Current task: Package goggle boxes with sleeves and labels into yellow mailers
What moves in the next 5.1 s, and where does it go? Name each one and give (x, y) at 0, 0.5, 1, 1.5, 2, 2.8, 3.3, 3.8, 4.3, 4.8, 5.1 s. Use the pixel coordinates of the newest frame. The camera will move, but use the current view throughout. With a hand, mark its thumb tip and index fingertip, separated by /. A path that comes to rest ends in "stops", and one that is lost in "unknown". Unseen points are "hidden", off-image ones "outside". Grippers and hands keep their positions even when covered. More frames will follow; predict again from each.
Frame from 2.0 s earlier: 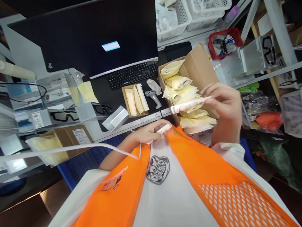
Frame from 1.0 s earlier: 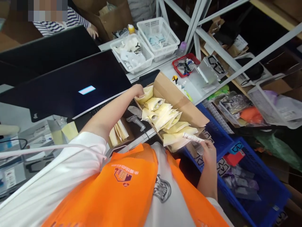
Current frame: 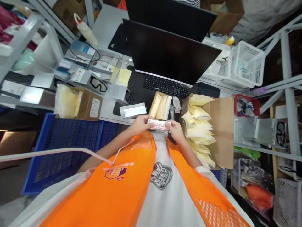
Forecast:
white printed label strip: (158, 124) (128, 118) (104, 116) (79, 117) (77, 118) (52, 114) (82, 117) (77, 123) (68, 125) (66, 128) (69, 137)
left hand: (157, 125)/(155, 122) (118, 113)/(120, 115) (97, 109)/(105, 110) (78, 118)/(100, 116) (69, 107)/(93, 106) (46, 112)/(42, 104) (73, 114)/(86, 112) (67, 117)/(78, 117) (58, 122)/(72, 120) (55, 123)/(66, 123) (62, 128)/(70, 130)
right hand: (165, 123)/(163, 125) (139, 122)/(138, 123) (127, 128)/(126, 131) (61, 123)/(75, 130) (67, 123)/(79, 127) (46, 120)/(64, 124) (80, 117)/(88, 120) (81, 126)/(84, 122) (66, 131)/(76, 131) (64, 136)/(75, 139) (54, 136)/(68, 139)

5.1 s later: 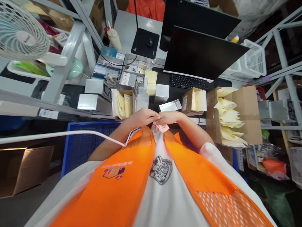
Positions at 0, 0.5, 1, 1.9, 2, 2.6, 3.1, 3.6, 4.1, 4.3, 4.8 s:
white printed label strip: (161, 127) (149, 113) (160, 113) (150, 106) (150, 106) (150, 109) (145, 110) (150, 110) stops
left hand: (159, 119)/(161, 121) (142, 108)/(144, 108) (153, 105)/(156, 104) (151, 108)/(151, 112) (150, 108)/(150, 112) (150, 108)/(149, 112) (146, 109)/(145, 113) (148, 109)/(149, 113) stops
right hand: (153, 127)/(153, 130) (159, 126)/(162, 131) (159, 110)/(162, 116) (151, 110)/(149, 108) (151, 110)/(149, 108) (151, 109)/(148, 108) (146, 110)/(145, 110) (150, 110)/(149, 111) stops

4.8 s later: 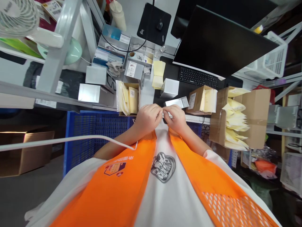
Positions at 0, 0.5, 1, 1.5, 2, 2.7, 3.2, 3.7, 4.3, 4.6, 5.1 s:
right hand: (164, 112)/(160, 111) (165, 112)/(161, 113) (163, 114)/(161, 115) (164, 113)/(160, 113) (165, 112)/(162, 113) (167, 113)/(163, 114) stops

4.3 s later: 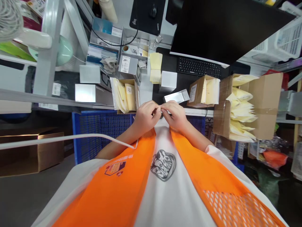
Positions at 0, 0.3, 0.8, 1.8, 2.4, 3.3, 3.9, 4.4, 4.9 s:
white printed label strip: (160, 108) (161, 109) (160, 110) (160, 112) (164, 114) (165, 116) (161, 121) (153, 119) (147, 113)
left hand: (159, 108)/(158, 113) (160, 108)/(160, 112) (159, 110)/(159, 114) (159, 112)/(159, 117) (161, 114)/(162, 120) (163, 116)/(162, 121) (160, 113)/(157, 115) (151, 112)/(149, 114) (135, 100)/(133, 104)
right hand: (162, 111)/(158, 110) (163, 110)/(159, 109) (162, 111)/(159, 111) (162, 114)/(159, 115) (165, 114)/(162, 115) (167, 115)/(165, 117) (163, 113)/(162, 114) (154, 112)/(153, 112) (155, 112)/(155, 114)

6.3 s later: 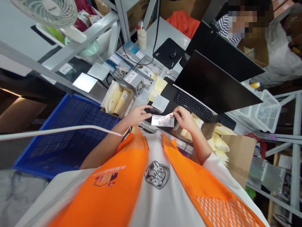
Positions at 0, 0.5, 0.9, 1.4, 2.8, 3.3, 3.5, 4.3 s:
white printed label strip: (165, 119) (159, 108) (158, 103) stops
yellow label backing strip: (134, 129) (137, 123) (147, 119) (150, 119) (149, 119) (151, 119) (150, 119) (149, 117)
left hand: (151, 116)/(152, 111) (155, 112)/(152, 112) (155, 106)/(153, 107) stops
right hand: (174, 113)/(174, 115) (167, 104)/(166, 105) (162, 98)/(161, 95) (161, 97)/(160, 95) (161, 97)/(160, 95) (161, 99)/(162, 93) (157, 111)/(159, 96) (158, 111)/(157, 96)

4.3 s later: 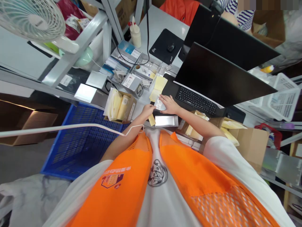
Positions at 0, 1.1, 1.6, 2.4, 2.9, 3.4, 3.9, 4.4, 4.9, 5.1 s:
yellow label backing strip: (151, 119) (149, 121) (146, 118) (142, 110) (142, 108) (146, 107) (150, 106) stops
left hand: (156, 107)/(155, 109) (152, 108)/(153, 108) (156, 108)/(156, 99) (156, 112)/(160, 95) (155, 112)/(160, 98) (160, 102)/(159, 100) (162, 97)/(159, 99) (162, 95)/(159, 98) (162, 98)/(159, 99) (159, 94)/(156, 94)
right hand: (160, 112)/(158, 97) (159, 111)/(153, 106) (157, 111)/(162, 97) (158, 112)/(162, 97) (159, 113)/(163, 96) (161, 103)/(162, 100) (166, 96)/(164, 99) (163, 97)/(163, 98) (164, 96)/(163, 98) (169, 97)/(170, 95)

